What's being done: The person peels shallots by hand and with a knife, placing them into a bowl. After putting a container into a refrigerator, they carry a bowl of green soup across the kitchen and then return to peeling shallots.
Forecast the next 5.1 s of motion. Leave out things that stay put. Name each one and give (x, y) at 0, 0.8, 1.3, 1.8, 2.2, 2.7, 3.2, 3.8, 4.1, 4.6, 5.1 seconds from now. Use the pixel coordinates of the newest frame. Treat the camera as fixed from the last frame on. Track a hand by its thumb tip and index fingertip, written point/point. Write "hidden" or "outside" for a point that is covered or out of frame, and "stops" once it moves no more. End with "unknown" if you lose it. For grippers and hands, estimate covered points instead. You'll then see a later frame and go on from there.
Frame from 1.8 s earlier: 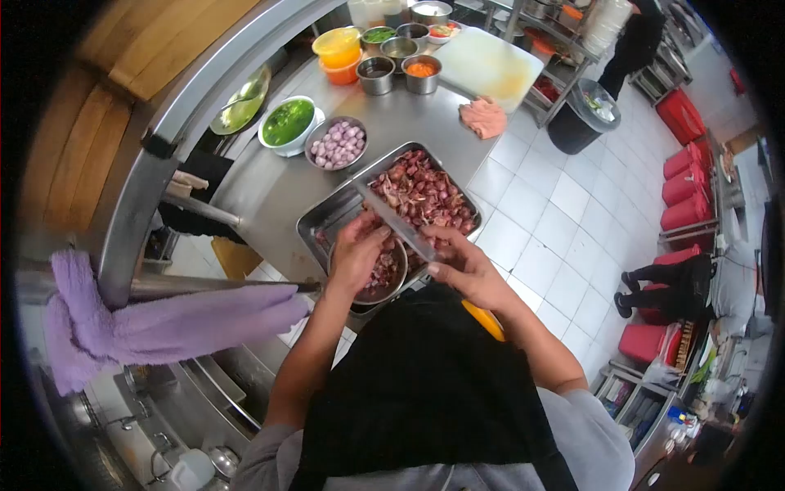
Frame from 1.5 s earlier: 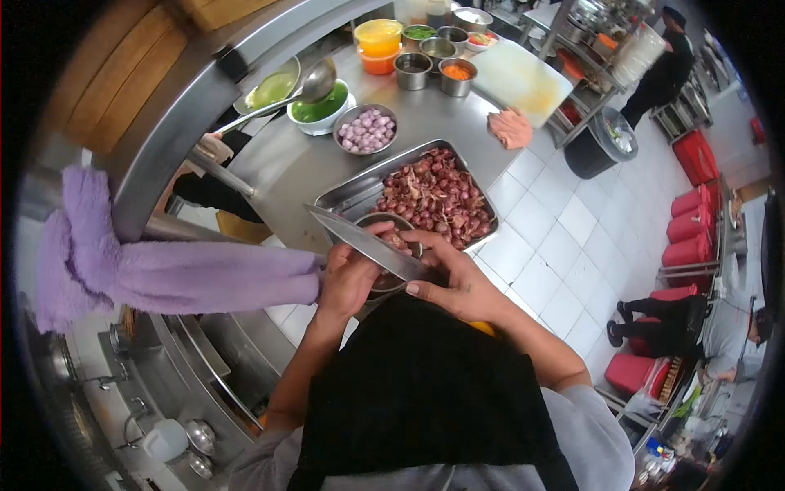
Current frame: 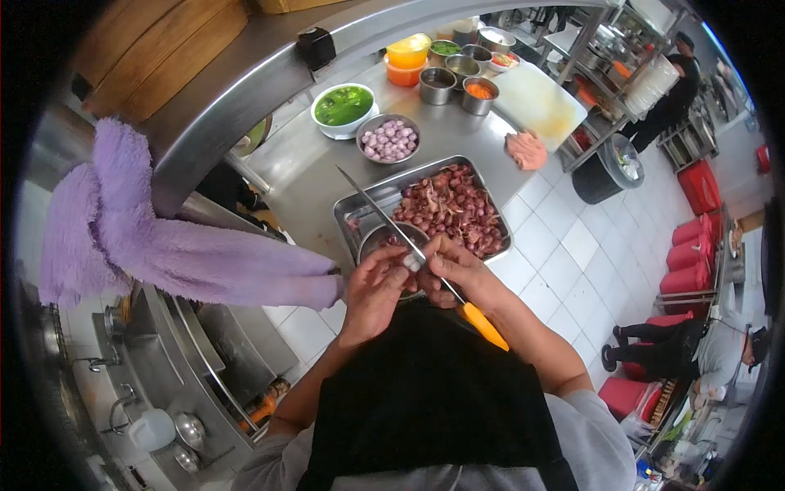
knife with yellow handle: (427, 264) (436, 286) (428, 286) (442, 284) (414, 277) (412, 271) (408, 273) (432, 267) (431, 272) (433, 289) (414, 281)
small shallot: (412, 261) (389, 258) (394, 263) (397, 261) (392, 263) (396, 264) (393, 266) (398, 260) (382, 256) (389, 262) (388, 266)
left hand: (402, 270)/(402, 248) (376, 263)/(380, 248) (387, 268)/(395, 251) (390, 266)/(395, 251) (392, 263)/(394, 243) (393, 265)/(392, 247) (393, 266)/(393, 249) (392, 264)/(392, 247) (378, 265)/(375, 250) (389, 265)/(386, 250) (386, 267)/(385, 250)
right hand: (435, 260)/(430, 262) (423, 271)/(413, 255) (421, 280)/(403, 258) (431, 270)/(419, 251) (414, 285)/(411, 251) (410, 279)/(408, 253) (408, 281)/(408, 253) (425, 250)/(421, 252) (419, 259)/(426, 256) (419, 275)/(409, 254) (413, 291)/(404, 257)

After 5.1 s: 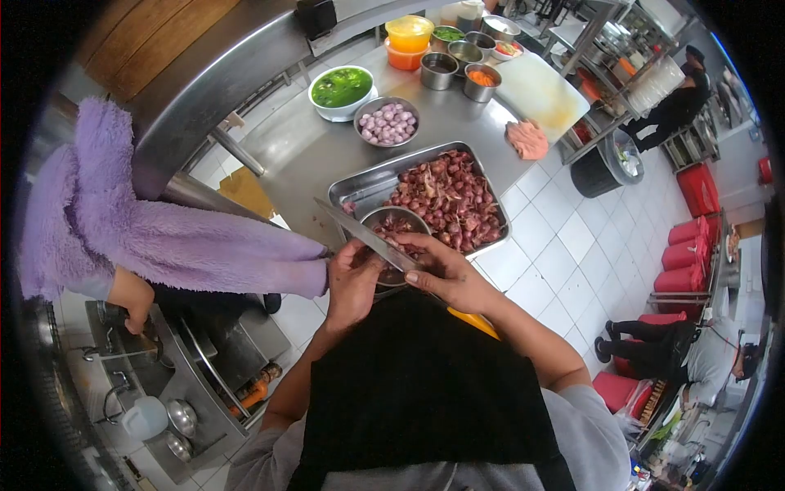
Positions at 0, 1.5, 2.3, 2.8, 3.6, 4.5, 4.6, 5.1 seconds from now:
knife with yellow handle: (411, 268) (413, 264) (421, 265) (413, 269) (428, 267) (430, 270) (442, 272) (428, 266)
small shallot: (384, 252) (386, 252) (389, 247) (385, 251) (393, 248) (397, 249) (395, 249) (366, 219)
left hand: (382, 253)/(381, 235) (386, 253)/(386, 236) (383, 248)/(382, 234) (383, 256)/(378, 236) (384, 251)/(392, 235) (386, 252)/(391, 242) (385, 253)/(389, 243) (358, 221)/(359, 214)
right hand: (409, 279)/(400, 243) (413, 270)/(399, 239) (417, 268)/(406, 235) (414, 282)/(401, 246) (425, 264)/(412, 235) (426, 263)/(406, 241) (430, 257)/(409, 237) (422, 263)/(421, 244)

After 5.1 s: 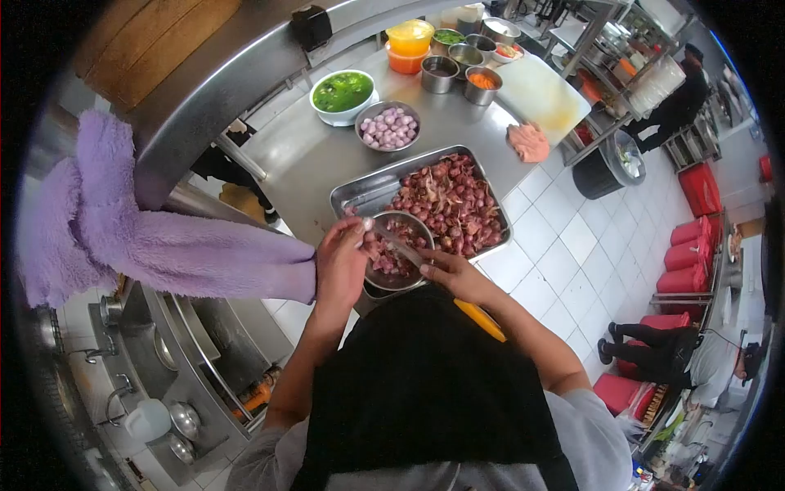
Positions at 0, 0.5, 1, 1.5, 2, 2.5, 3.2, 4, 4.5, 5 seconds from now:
knife with yellow handle: (429, 270) (464, 277) (448, 260) (423, 256) (410, 263) (430, 269) (406, 268) (407, 272) (404, 274) (421, 263)
small shallot: (367, 225) (374, 143) hidden hidden hidden hidden hidden hidden hidden hidden
small shallot: hidden hidden (390, 225) (381, 235) (388, 239) (394, 243) (391, 242) (386, 243) (387, 246) (390, 255)
left hand: (359, 227)/(360, 220) (367, 141)/(369, 136) (385, 230)/(390, 211) (384, 236)/(387, 220) (391, 245)/(391, 223) (387, 247)/(390, 224) (381, 249)/(385, 225) (376, 249)/(379, 232) (375, 254)/(377, 235) (379, 257)/(382, 237)
right hand: (423, 268)/(423, 248) (457, 266)/(455, 255) (453, 268)/(443, 232) (431, 275)/(427, 229) (418, 288)/(413, 235) (430, 264)/(412, 238) (415, 289)/(406, 240) (417, 295)/(407, 246) (415, 297)/(405, 251) (425, 273)/(411, 236)

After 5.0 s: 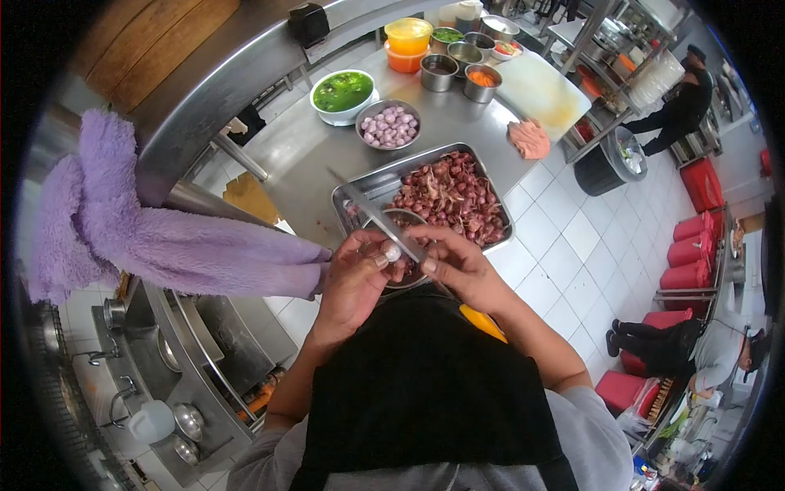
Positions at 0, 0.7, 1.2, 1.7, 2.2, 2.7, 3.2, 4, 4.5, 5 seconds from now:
knife with yellow handle: (422, 259) (400, 271) (429, 254) (398, 272) (436, 269) (404, 273) (445, 272) (433, 258) (448, 197) (449, 201)
small shallot: (391, 252) (385, 249) (389, 254) (388, 249) (378, 252) (387, 249) (388, 257) (373, 244) (378, 133) hidden
left hand: (380, 253)/(383, 234) (373, 253)/(377, 234) (382, 257)/(384, 238) (381, 257)/(377, 238) (374, 258)/(368, 237) (387, 263)/(381, 243) (381, 263)/(381, 248) (373, 252)/(372, 239) (385, 134)/(380, 126) (297, 125)/(299, 131)
right hand: (426, 268)/(412, 232) (412, 292)/(400, 244) (431, 264)/(414, 232) (412, 294)/(400, 245) (429, 257)/(415, 232) (418, 293)/(405, 245) (431, 252)/(415, 233) (433, 267)/(427, 232) (439, 195)/(431, 162) (458, 190)/(447, 175)

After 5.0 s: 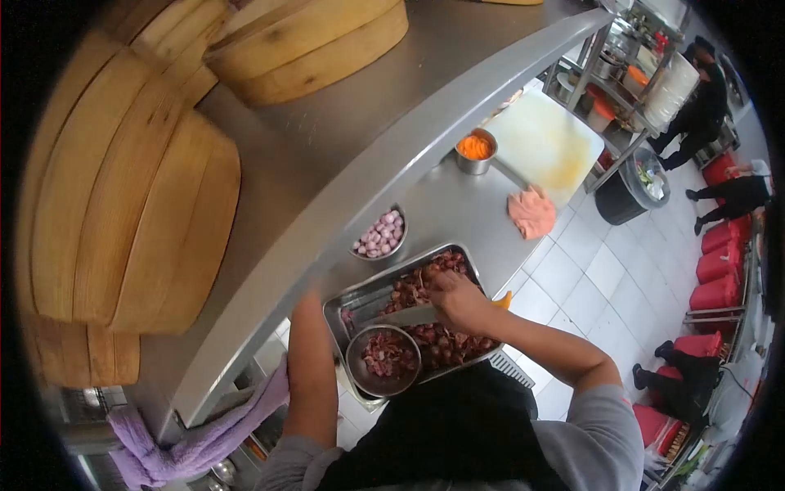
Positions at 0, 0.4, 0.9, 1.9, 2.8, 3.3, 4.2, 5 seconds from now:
white bowl of green soup on a saucer: hidden hidden hidden hidden (507, 269) (617, 432) outside outside
left hand: (288, 227)/(293, 228) (281, 200)/(290, 201) (269, 162)/(278, 162) (274, 175)/(281, 174) (453, 237)/(464, 233) (619, 400)/(618, 398) outside outside
right hand: (439, 311)/(428, 296) (440, 231)/(432, 198) (382, 129)/(378, 128) (366, 138)/(360, 138) (572, 290)/(558, 271) (631, 456)/(631, 439) outside outside

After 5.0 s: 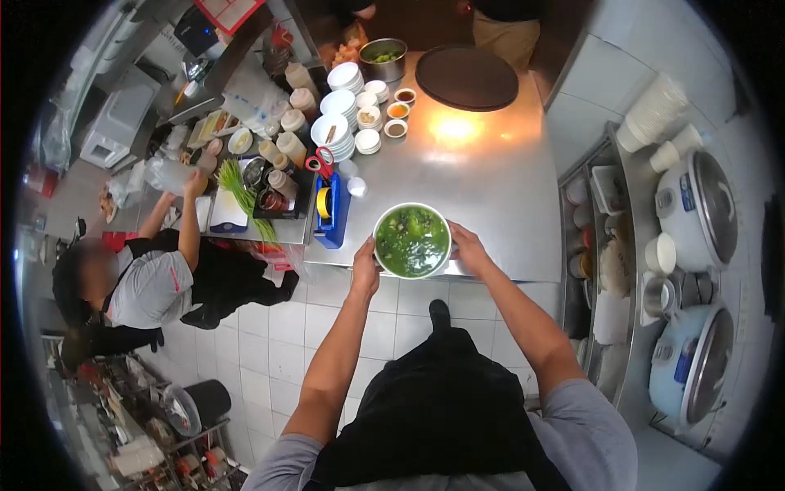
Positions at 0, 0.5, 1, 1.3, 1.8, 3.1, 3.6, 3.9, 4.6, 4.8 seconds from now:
white bowl of green soup on a saucer: (412, 241) (411, 215) (411, 214) (411, 214) hidden hidden hidden hidden hidden hidden
left hand: (369, 237)/(382, 235) (367, 217)/(382, 217) (342, 414)/(338, 415) (358, 472)/(363, 474) (357, 488)/(364, 487) outside outside outside outside outside
right hand: (452, 227)/(442, 222) (450, 194)/(441, 193) (522, 280)/(529, 278) (426, 367)/(429, 361) (303, 367)/(302, 363) unknown

